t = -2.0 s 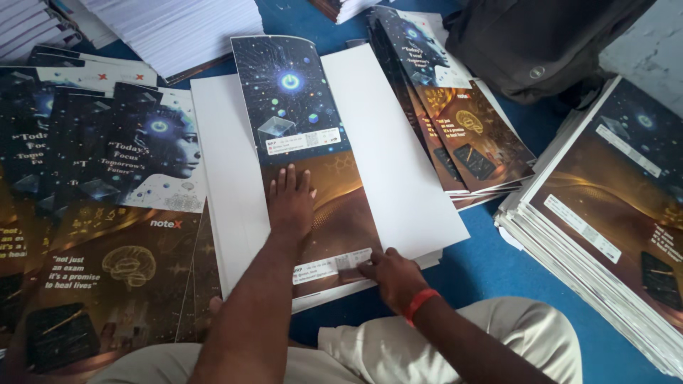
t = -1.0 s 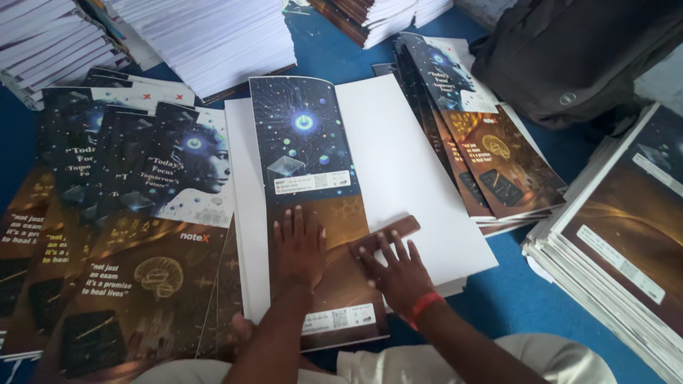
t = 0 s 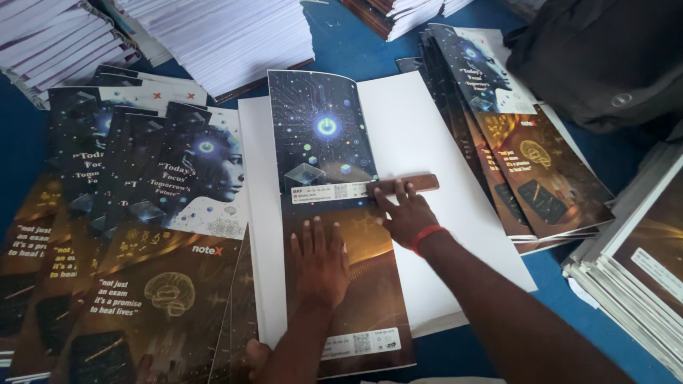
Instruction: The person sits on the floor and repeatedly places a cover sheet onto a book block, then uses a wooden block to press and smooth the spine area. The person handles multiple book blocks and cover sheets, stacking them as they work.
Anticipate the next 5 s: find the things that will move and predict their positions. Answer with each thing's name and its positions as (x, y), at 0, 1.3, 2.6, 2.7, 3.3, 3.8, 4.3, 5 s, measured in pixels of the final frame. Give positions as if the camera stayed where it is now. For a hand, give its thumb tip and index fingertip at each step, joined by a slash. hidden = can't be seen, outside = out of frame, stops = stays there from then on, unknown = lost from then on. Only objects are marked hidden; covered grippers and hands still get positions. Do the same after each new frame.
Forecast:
printed notebook cover sheet: (332, 211) (336, 207) (333, 202) (333, 202) (333, 200) (334, 204) (335, 215) (339, 225)
brown wooden block: (402, 186) (395, 139) (386, 110) (386, 110) (393, 106) (408, 143) (423, 229) (455, 293)
left hand: (344, 250)/(335, 224) (344, 247)/(333, 220) (344, 245)/(332, 218) (344, 245)/(332, 219) (342, 242)/(331, 217) (341, 240)/(332, 215) (342, 246)/(333, 220) (362, 303)/(347, 275)
right hand: (380, 220)/(377, 189) (371, 165)/(371, 139) (364, 129)/(362, 107) (364, 129)/(361, 106) (380, 120)/(368, 97) (398, 156)/(381, 133) (424, 247)/(403, 214) (473, 336)/(466, 320)

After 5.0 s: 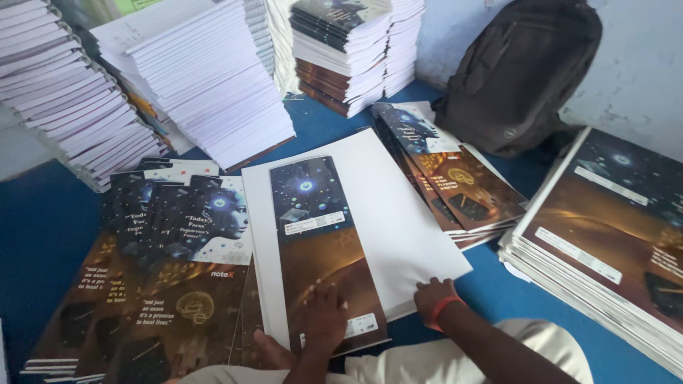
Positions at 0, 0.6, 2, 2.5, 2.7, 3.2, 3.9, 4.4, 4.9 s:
printed notebook cover sheet: (320, 243) (324, 240) (444, 161) stops
printed notebook cover sheet: (384, 219) (384, 219) (384, 219) (336, 233) (337, 234) (340, 230) (336, 234) (342, 221) (334, 213)
brown wooden block: (418, 289) (448, 334) stops
left hand: (346, 305)/(332, 284) (339, 300)/(326, 288) (331, 311)/(310, 298) (341, 307)/(320, 290) (344, 310)/(321, 289) (349, 312)/(326, 288) (354, 304)/(342, 282) (328, 259)/(332, 265) (320, 227)/(315, 238)
right hand: (430, 312)/(425, 303) (371, 303)/(373, 304) (449, 223)/(449, 195) (417, 263)/(430, 248) (425, 259)/(432, 252) (425, 252)/(434, 241) (400, 247)/(394, 212) (341, 275)/(338, 237) (319, 281)/(319, 248)

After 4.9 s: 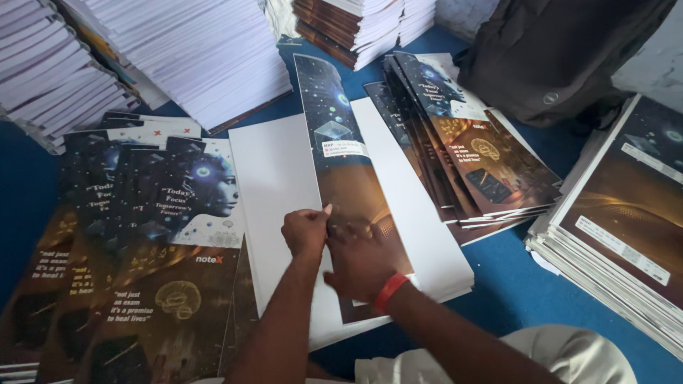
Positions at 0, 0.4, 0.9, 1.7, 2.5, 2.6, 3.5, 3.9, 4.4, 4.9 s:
printed notebook cover sheet: (347, 192) (345, 191) (339, 197) (336, 197) stops
left hand: (330, 208)/(323, 221) (321, 219)/(314, 231) (315, 227)/(295, 224) (297, 218)/(284, 215) (298, 220)/(287, 213) (299, 218)/(295, 205) (329, 219)/(320, 202) stops
right hand: (332, 279)/(330, 238) (350, 205)/(350, 170) (331, 208)/(332, 167) (321, 213)/(327, 173) (319, 213)/(327, 173) (319, 213)/(327, 174) (353, 250)/(348, 211) (386, 284)/(375, 233) (448, 307)/(447, 270) (470, 330)/(466, 307)

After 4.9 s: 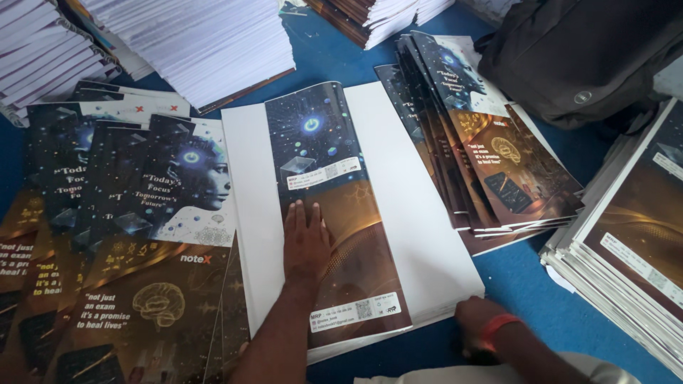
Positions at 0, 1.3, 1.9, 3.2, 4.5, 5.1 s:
brown wooden block: hidden (368, 182) (375, 178) (389, 205) (403, 248) (410, 267)
right hand: (471, 354)/(468, 327) (363, 197)/(357, 177) (370, 189)/(363, 177) (379, 216)/(374, 212) (389, 253)/(386, 252) (398, 276)/(390, 267)

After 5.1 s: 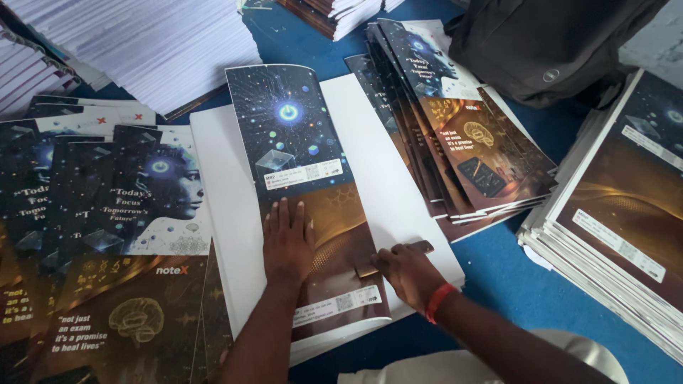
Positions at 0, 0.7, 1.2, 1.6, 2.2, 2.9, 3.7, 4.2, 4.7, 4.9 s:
printed notebook cover sheet: (307, 194) (310, 197) (309, 197) (310, 199) (297, 210) stops
brown wooden block: (394, 258) (403, 294) (408, 314) (405, 265) (385, 242) (365, 184) (356, 151) (353, 137) (347, 124) (346, 119)
left hand: (309, 224)/(299, 203) (310, 224)/(301, 204) (309, 225)/(299, 203) (310, 230)/(301, 209) (314, 242)/(303, 216) stops
right hand: (383, 268)/(375, 260) (396, 302)/(383, 293) (398, 324)/(391, 318) (407, 293)/(384, 267) (370, 281)/(361, 247) (360, 219)/(353, 212) (346, 182)/(337, 160) (344, 165)/(335, 145) (336, 148)/(330, 126) (339, 140)/(327, 121)

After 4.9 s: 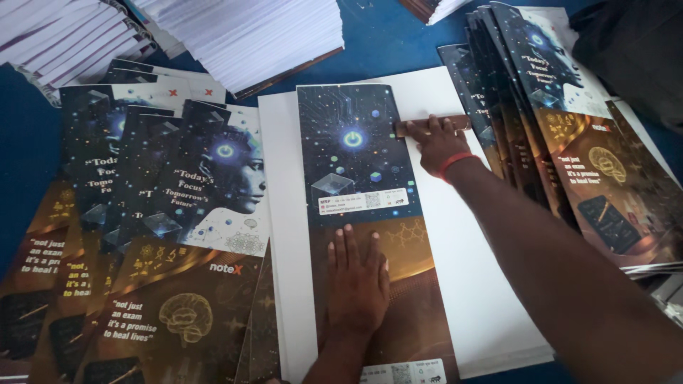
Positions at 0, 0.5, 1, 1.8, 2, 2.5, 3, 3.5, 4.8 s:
printed notebook cover sheet: (367, 226) (367, 223) (368, 221) (366, 223) (369, 228) (370, 236) (366, 256) (371, 250) (612, 157)
brown wooden block: (433, 126) (426, 110) (422, 96) (448, 148) (462, 187) (505, 288) (536, 342) outside outside
left hand: (383, 264)/(372, 235) (383, 261)/(372, 232) (382, 257)/(371, 231) (381, 257)/(370, 227) (383, 260)/(371, 230) (412, 310)/(388, 272) (398, 366)/(377, 330) (398, 355)/(376, 321) (387, 349)/(368, 322)
right hand: (418, 147)/(407, 122) (423, 131)/(404, 106) (418, 112)/(396, 89) (439, 154)/(424, 124) (459, 197)/(444, 163) (509, 312)/(488, 273) (518, 372)/(515, 364) (435, 355)/(439, 341) (611, 265)/(613, 235)

